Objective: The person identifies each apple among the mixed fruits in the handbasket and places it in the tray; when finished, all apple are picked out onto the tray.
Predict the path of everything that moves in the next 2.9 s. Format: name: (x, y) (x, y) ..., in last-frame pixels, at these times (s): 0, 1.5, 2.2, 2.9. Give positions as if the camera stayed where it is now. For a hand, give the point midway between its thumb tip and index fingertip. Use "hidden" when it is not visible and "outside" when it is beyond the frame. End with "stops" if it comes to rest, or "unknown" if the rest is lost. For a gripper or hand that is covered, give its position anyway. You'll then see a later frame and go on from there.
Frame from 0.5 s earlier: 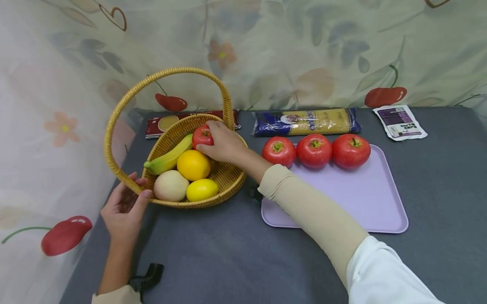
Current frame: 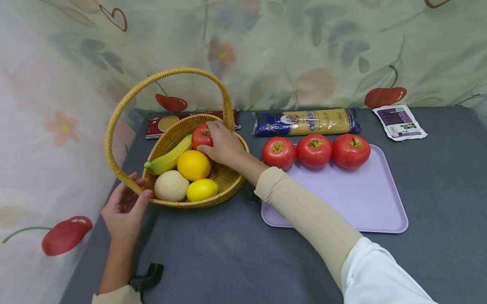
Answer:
red apple: (202, 137) (200, 133) (214, 138) hidden
right hand: (203, 136) (201, 131) (216, 137) unknown

